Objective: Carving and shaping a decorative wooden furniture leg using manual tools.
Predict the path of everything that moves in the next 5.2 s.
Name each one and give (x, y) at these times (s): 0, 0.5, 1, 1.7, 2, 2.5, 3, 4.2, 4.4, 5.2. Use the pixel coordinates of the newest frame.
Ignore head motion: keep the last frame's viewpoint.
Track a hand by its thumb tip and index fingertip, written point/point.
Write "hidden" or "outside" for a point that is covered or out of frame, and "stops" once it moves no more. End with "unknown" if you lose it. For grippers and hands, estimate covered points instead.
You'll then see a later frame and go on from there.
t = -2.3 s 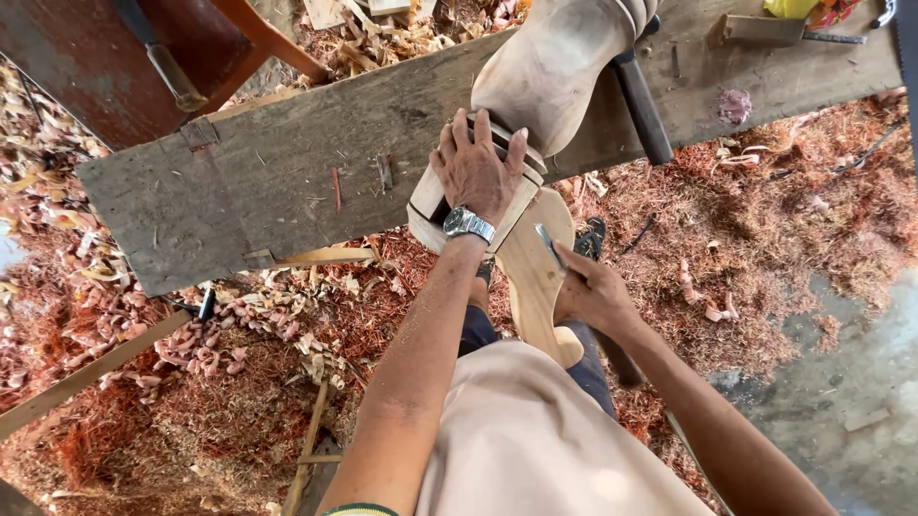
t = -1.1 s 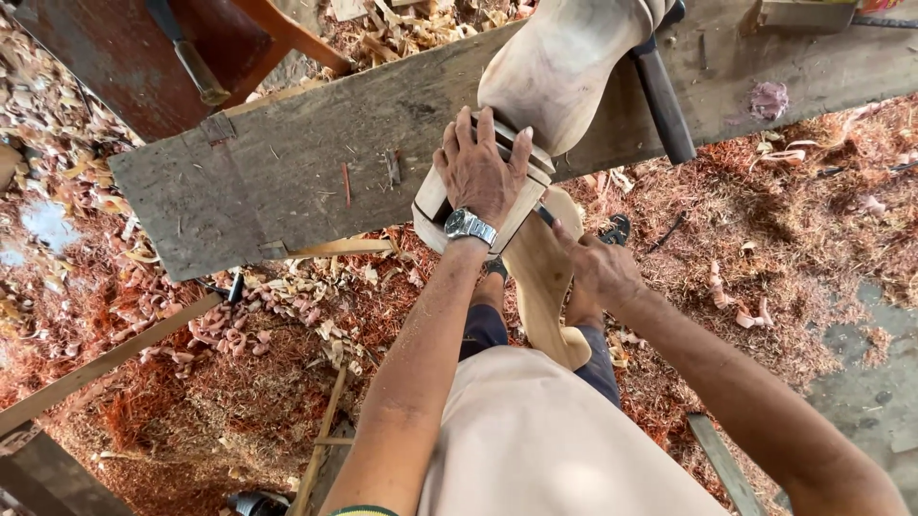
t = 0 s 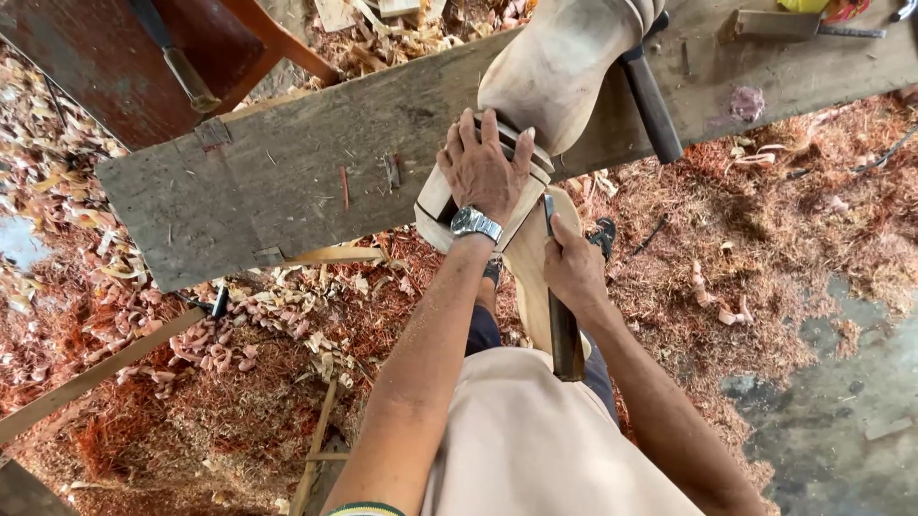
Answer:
long chisel with dark wooden handle: (559, 287) (551, 299) (578, 326) (596, 256) (594, 263) (592, 282) (596, 287) (599, 309) (599, 306) (606, 304)
left hand: (530, 134)/(488, 111) (531, 132)/(488, 111) (531, 135)/(489, 112) (533, 133)/(489, 111) (533, 134)/(489, 110) (533, 134)/(488, 112) (528, 133)/(487, 108) (505, 271)/(514, 275) (517, 282)/(526, 289) (497, 270)/(509, 275)
right hand: (552, 242)/(556, 214) (542, 252)/(545, 229) (557, 283)/(552, 256) (572, 251)/(554, 228) (575, 269)/(551, 231) (571, 270)/(561, 245) (575, 273)/(570, 249) (578, 310)/(554, 292) (582, 306)/(558, 293) (588, 301)/(581, 273)

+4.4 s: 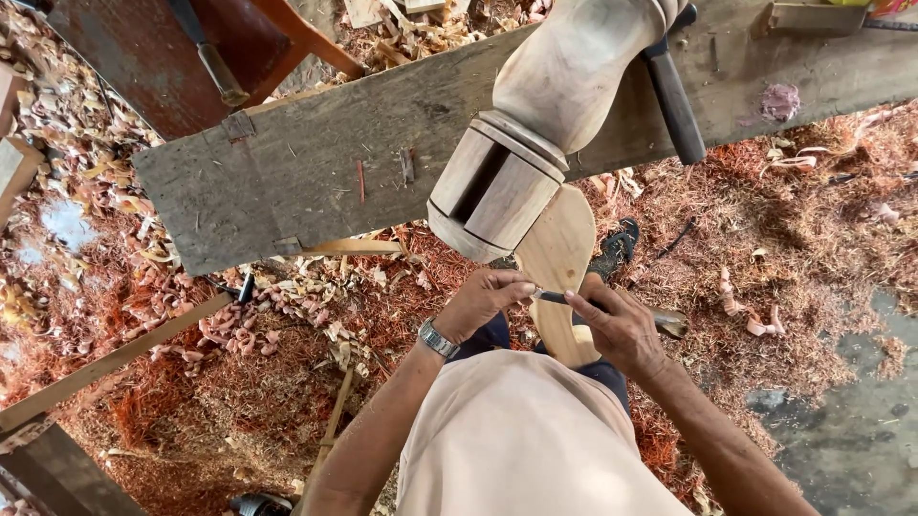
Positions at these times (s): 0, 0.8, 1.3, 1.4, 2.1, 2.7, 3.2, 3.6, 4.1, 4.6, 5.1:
long chisel with dark wooden handle: (610, 310) (618, 307) (733, 253) (758, 220) (751, 201) (704, 271) (617, 254) (613, 249) (588, 274) (581, 282) (561, 286)
left hand: (525, 283)/(534, 289) (506, 269)/(518, 274) (360, 362)/(339, 331) (344, 351)/(336, 344) (430, 198)/(389, 171) (520, 149)/(463, 121) stops
right hand: (593, 308)/(566, 295) (599, 303)/(593, 274) (734, 210)/(734, 186) (753, 183)/(753, 163) (758, 157)/(755, 148) (685, 235)/(676, 210) (589, 240)/(572, 213) (589, 241)/(568, 215) (568, 247)/(560, 220) (567, 230)/(569, 205) (550, 231)/(554, 211)

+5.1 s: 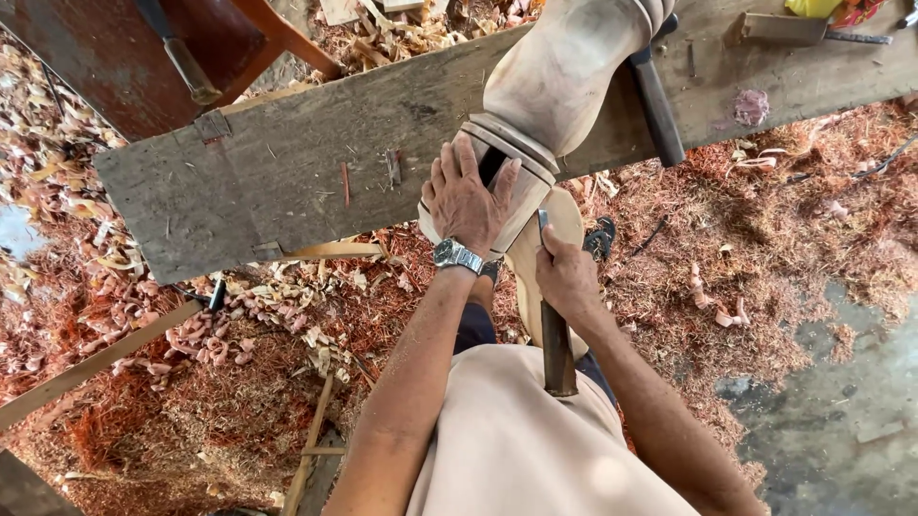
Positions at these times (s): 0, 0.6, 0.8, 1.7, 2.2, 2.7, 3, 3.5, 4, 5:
long chisel with dark wooden handle: (552, 302) (573, 321) (591, 276) (590, 269) (574, 302) (543, 306) (543, 315) (566, 301) (677, 245) (768, 191)
right hand: (541, 248)/(544, 227) (557, 283)/(549, 254) (569, 263)/(554, 241) (565, 277)/(551, 237) (559, 261)/(559, 235) (536, 261)/(540, 238) (534, 273)/(532, 253) (552, 260)/(553, 239) (673, 216)/(671, 195) (758, 174)/(750, 160)

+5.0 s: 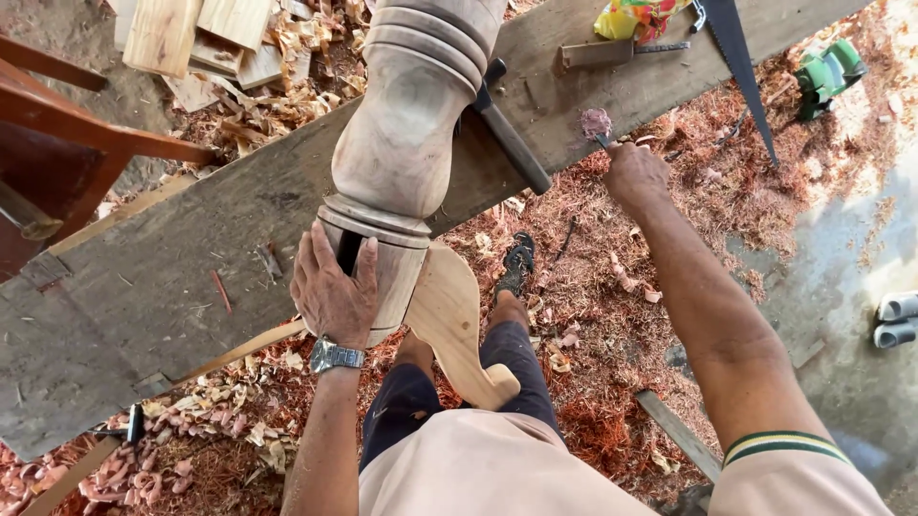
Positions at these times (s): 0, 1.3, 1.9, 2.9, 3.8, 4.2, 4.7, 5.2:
long chisel with dark wooden handle: (634, 182) (505, 297) (495, 315) (477, 345) (494, 331) (504, 366) (494, 325) (499, 313)
left hand: (374, 241)/(313, 222) (390, 224)/(332, 202) stops
right hand: (621, 169)/(612, 156) (482, 294)/(458, 278) (474, 308)/(458, 285) (450, 304)/(447, 282) (459, 290)/(455, 270) (469, 337)/(456, 310) (473, 303)/(459, 277) (479, 301)/(458, 282)

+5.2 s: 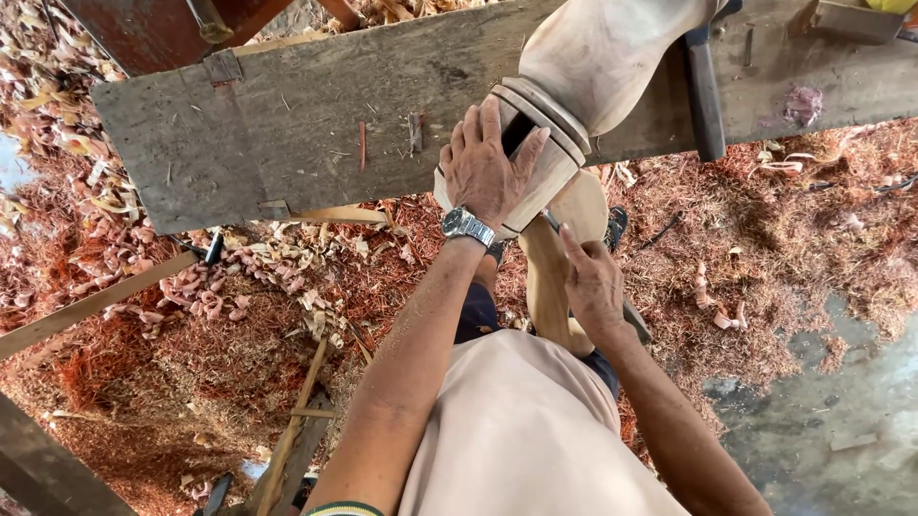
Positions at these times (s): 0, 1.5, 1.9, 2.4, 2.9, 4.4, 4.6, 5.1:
long chisel with dark wooden handle: (594, 277) (574, 298) (558, 297) (562, 310) (582, 287) (790, 204) (789, 200) (800, 196)
left hand: (546, 137)/(488, 98) (544, 135)/(489, 97) (546, 134)/(490, 95) (546, 134)/(491, 93) (546, 131)/(491, 93) (530, 147)/(474, 108) stops
right hand: (576, 258)/(565, 232) (558, 257)/(561, 229) (549, 252)/(556, 225) (548, 265)/(546, 241) (571, 243)/(573, 214) (782, 168)/(775, 164) (781, 169)/(777, 162) (789, 173)/(782, 163)

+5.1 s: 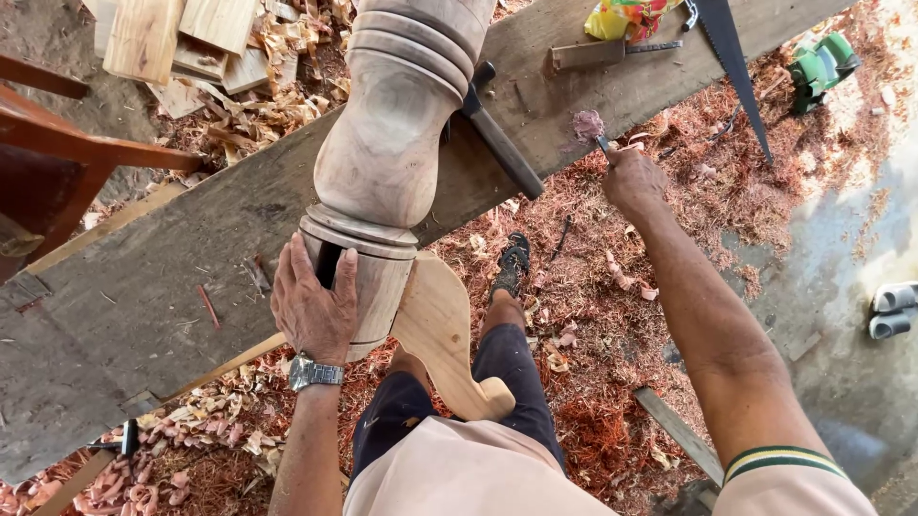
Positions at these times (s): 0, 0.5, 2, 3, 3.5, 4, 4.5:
long chisel with dark wooden handle: (633, 185) (629, 261) (492, 314) (485, 347) (484, 336) (487, 343) (608, 263)
left hand: (352, 254)/(293, 234) (383, 244)/(310, 217) (391, 238)/(316, 207) (390, 233)/(315, 203) (391, 235)/(316, 203) (389, 229)/(313, 198) (391, 246)/(314, 216)
right hand: (615, 169)/(608, 161) (589, 225)/(574, 205) (468, 314)/(445, 294) (462, 332)/(437, 308) (466, 323)/(440, 301) (467, 332)/(446, 308) (601, 228)/(604, 201)

